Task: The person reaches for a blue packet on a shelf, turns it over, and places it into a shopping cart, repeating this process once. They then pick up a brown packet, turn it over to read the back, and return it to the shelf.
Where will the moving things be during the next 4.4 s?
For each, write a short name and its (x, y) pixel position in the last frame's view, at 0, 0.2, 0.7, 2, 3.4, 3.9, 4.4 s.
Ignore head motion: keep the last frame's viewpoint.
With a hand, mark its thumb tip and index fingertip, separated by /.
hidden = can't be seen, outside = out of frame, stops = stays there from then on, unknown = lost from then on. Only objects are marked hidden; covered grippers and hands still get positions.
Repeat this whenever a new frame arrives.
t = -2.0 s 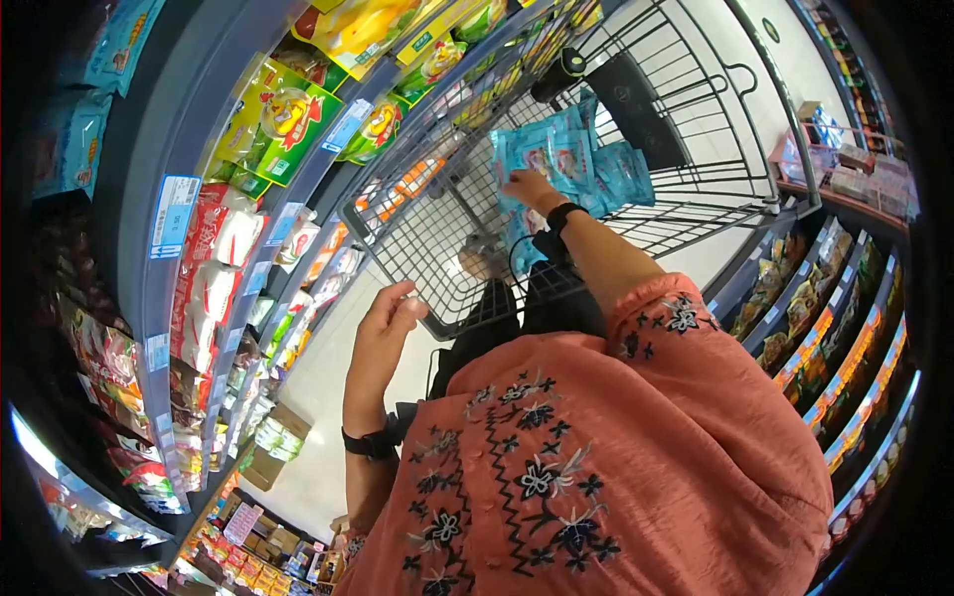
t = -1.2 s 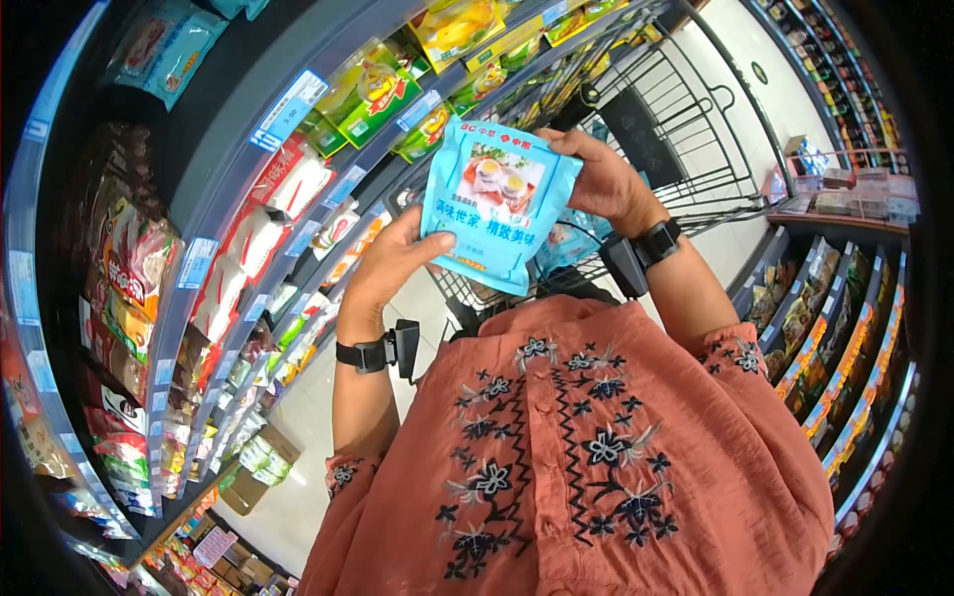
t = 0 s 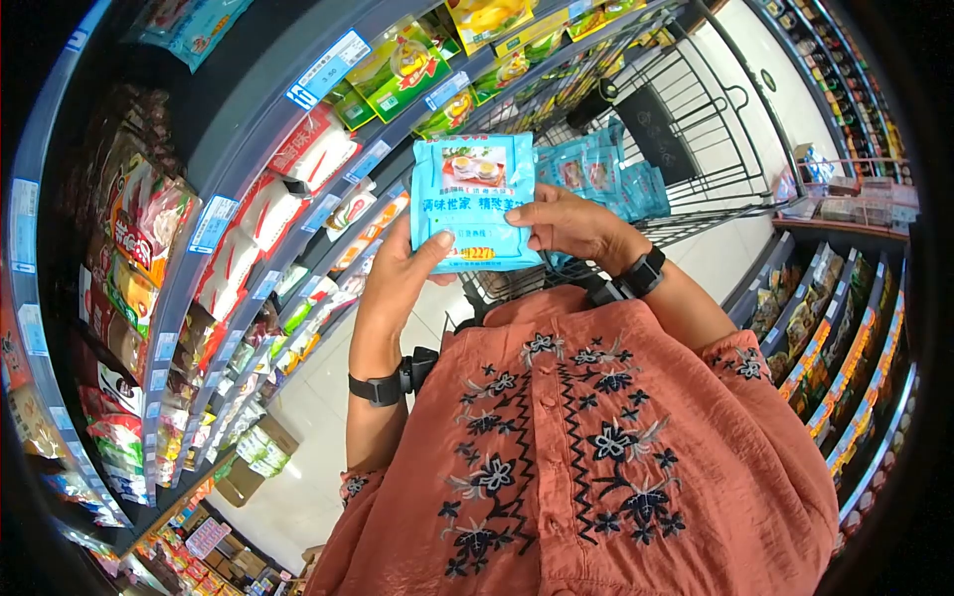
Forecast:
light blue seasoning packet: (474, 203) (475, 198) (468, 200) (482, 200) (221, 16) (213, 20) (207, 11)
left hand: (451, 230)/(447, 217) (453, 234)/(448, 215) (448, 234)/(437, 206) (452, 239)/(446, 209) (179, 37)/(181, 37) (187, 38)/(186, 43) (173, 25)/(177, 32)
right hand: (510, 214)/(491, 195) (512, 218)/(495, 192) (509, 213)/(491, 202) (530, 217)/(507, 198) outside (243, 4)/(245, 10) outside

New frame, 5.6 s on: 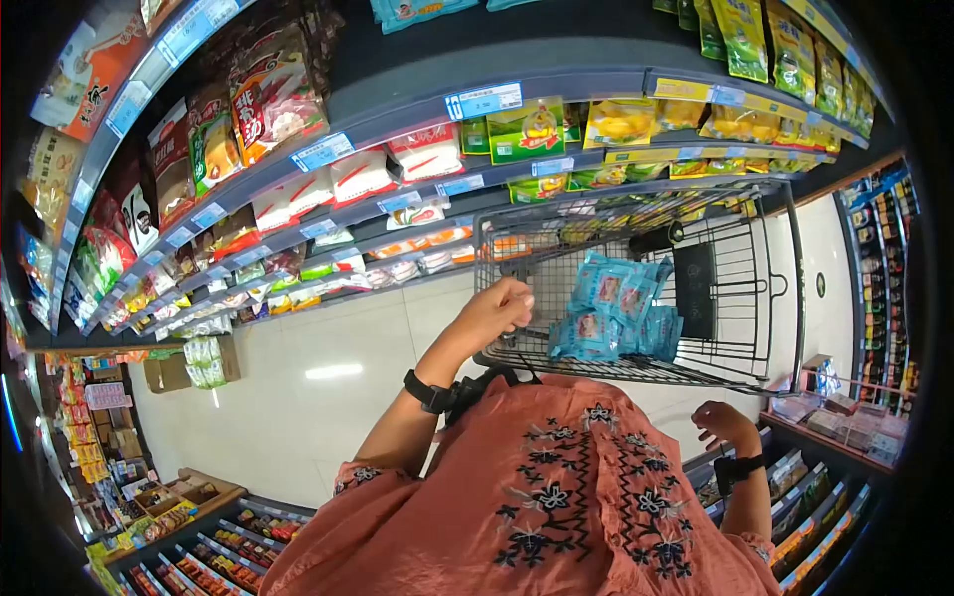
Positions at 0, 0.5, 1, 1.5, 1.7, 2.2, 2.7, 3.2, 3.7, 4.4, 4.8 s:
light blue seasoning packet: (630, 297) (630, 297) (630, 297) (630, 297) (630, 297) (640, 290) (635, 283) (654, 298) (638, 271) (597, 265) (594, 284)
left hand: (530, 299)/(528, 294) (528, 337)/(525, 331) (496, 372)/(493, 366) (512, 361)/(508, 359) (515, 355)/(510, 354) (505, 350)/(499, 354) (504, 343)/(497, 348) (583, 320)/(573, 278) (585, 307)/(585, 275) (560, 287)/(564, 271) (558, 293)/(560, 283)
right hand: (693, 413)/(694, 417) (605, 340)/(605, 336) (590, 347)/(587, 337) (605, 330)/(604, 327) (605, 329)/(607, 324) (609, 297)/(613, 293) (603, 288)/(602, 290) (655, 275)/(647, 286) (654, 252)/(641, 272) (607, 280)/(591, 271) (600, 293)/(583, 281)

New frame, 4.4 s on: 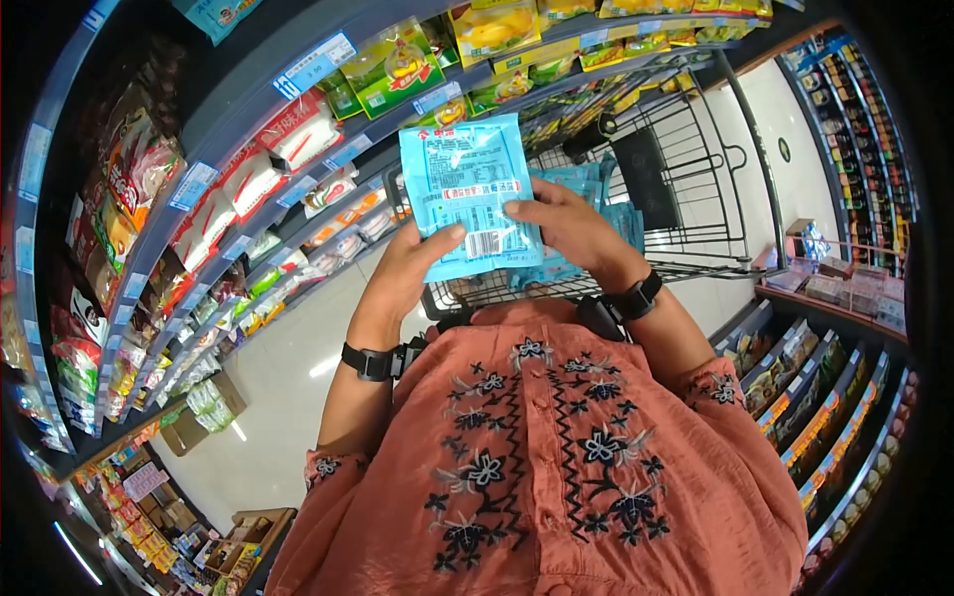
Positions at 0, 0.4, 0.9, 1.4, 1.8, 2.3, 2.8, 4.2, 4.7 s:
light blue seasoning packet: (471, 197) (478, 218) (454, 205) (406, 214) (353, 227) (305, 230) (276, 235) (270, 261) (272, 262)
left hand: (458, 228)/(465, 207) (459, 235)/(466, 221) (446, 238)/(440, 201) (405, 246)/(402, 208) (361, 251)/(360, 217) (307, 237)/(316, 206) (279, 248)/(284, 213) (275, 272)/(277, 234) (279, 272)/(281, 234)
right hand: (512, 204)/(496, 198) (511, 220)/(494, 210) (498, 232)/(482, 202) (456, 232)/(447, 211) (410, 226)/(398, 210) (369, 218)/(361, 207) (347, 208)/(340, 203) (339, 232)/(327, 222) (343, 234)/(330, 223)

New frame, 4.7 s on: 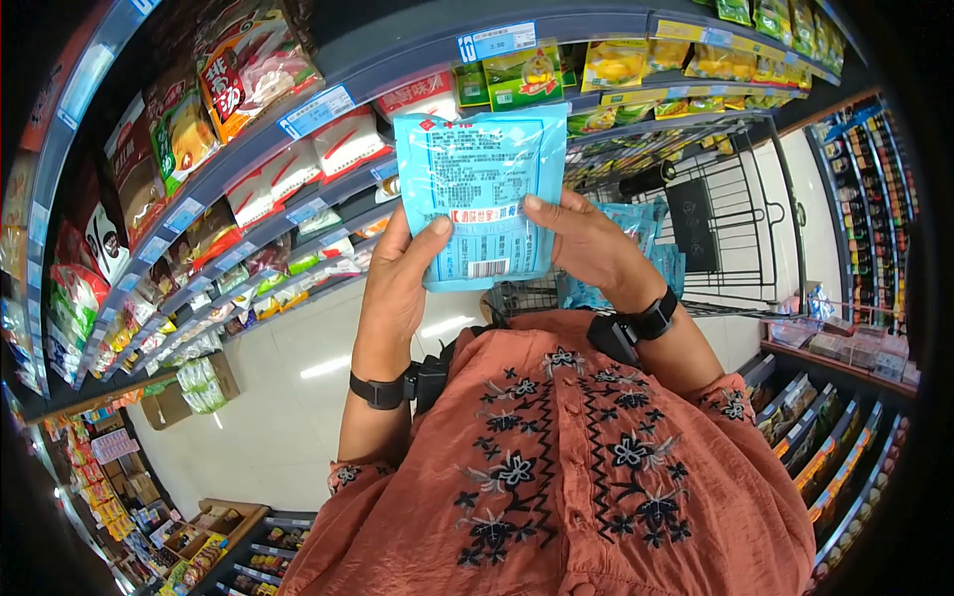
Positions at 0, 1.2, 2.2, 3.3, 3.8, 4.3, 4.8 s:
light blue seasoning packet: (481, 197) (483, 190) (455, 144) (497, 50) outside outside outside
left hand: (445, 220)/(442, 184) (442, 214)/(445, 189) (442, 181)/(443, 162) (453, 79)/(451, 60) outside outside outside
right hand: (530, 198)/(499, 188) (528, 201)/(497, 189) (522, 195)/(500, 164) (558, 67)/(516, 54) outside outside outside

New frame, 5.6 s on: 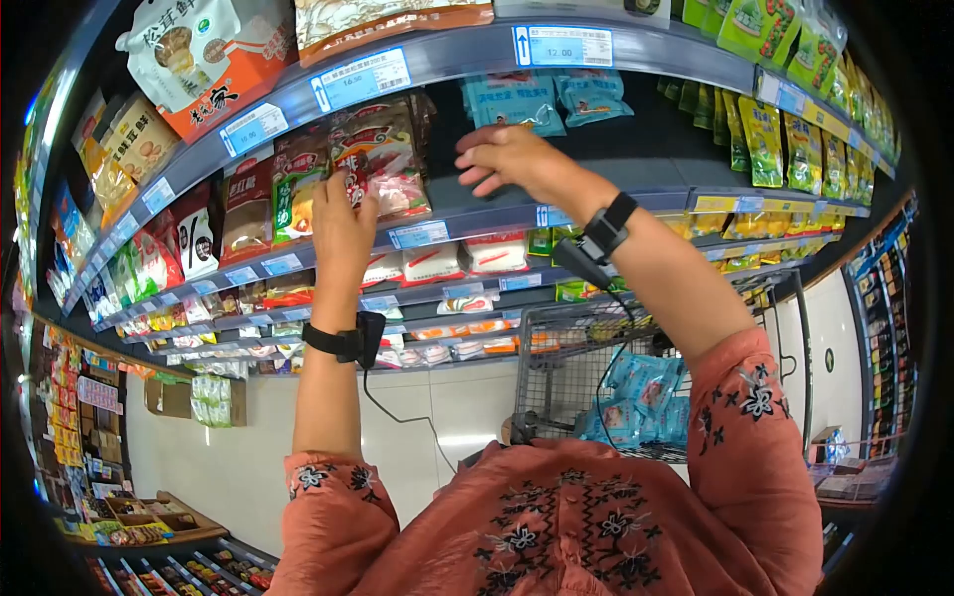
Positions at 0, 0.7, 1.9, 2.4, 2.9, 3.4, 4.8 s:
brown and orange soup mix packet: (380, 161) (365, 166) (360, 233) (388, 237) (421, 245) (432, 243) (453, 246)
left hand: (371, 190)/(343, 172) (378, 212)/(344, 187) (337, 254)/(375, 219) (364, 249)/(410, 219) (391, 256)/(436, 232) (400, 258)/(443, 237) (414, 262)/(457, 239)
right hand: (470, 151)/(463, 151) (399, 160)/(402, 163) (407, 312)/(382, 284) (444, 325)/(422, 295) (471, 337)/(448, 307) (477, 333)/(452, 302) (460, 331)/(431, 290)

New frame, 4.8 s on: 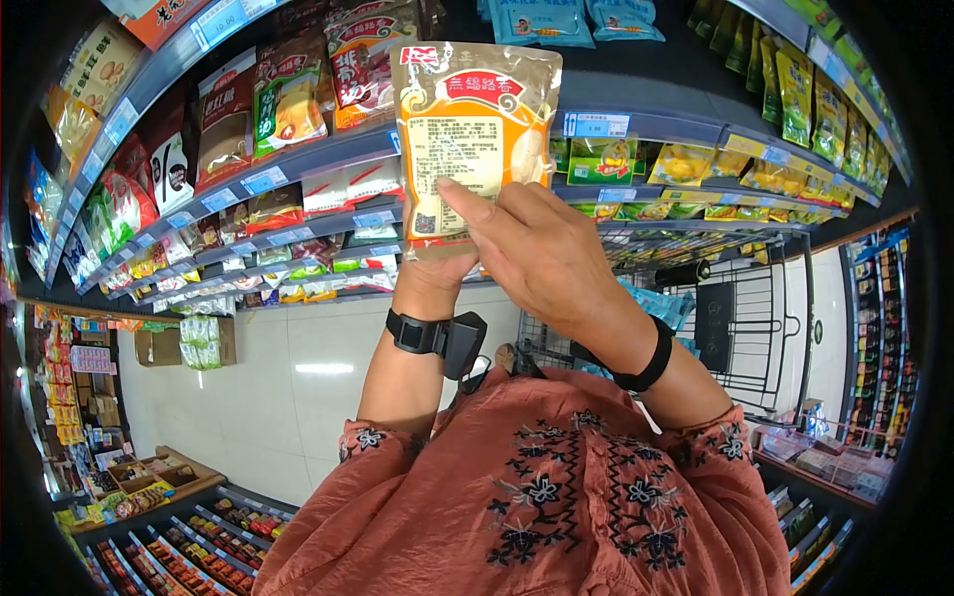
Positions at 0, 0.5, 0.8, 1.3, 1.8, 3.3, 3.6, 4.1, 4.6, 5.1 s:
brown and orange soup mix packet: (474, 145) (471, 149) (475, 150) (468, 154) (467, 155) (463, 164) (463, 164) (459, 166) (433, 161) (428, 158)
left hand: (426, 163)/(476, 140) (422, 166)/(479, 144) (416, 169)/(472, 140) (419, 167)/(470, 141) (416, 163)/(477, 135) (399, 177)/(485, 139) (406, 176)/(489, 140) (390, 174)/(470, 137) (394, 180)/(449, 151) (388, 163)/(461, 132)
right hand: (486, 244)/(455, 191) (478, 245)/(442, 193) (475, 251)/(441, 196) (483, 243)/(449, 188) (478, 244)/(445, 187) (470, 261)/(433, 188) (466, 264)/(436, 187) (473, 247)/(461, 163) (519, 247)/(505, 194) (527, 277)/(501, 236)

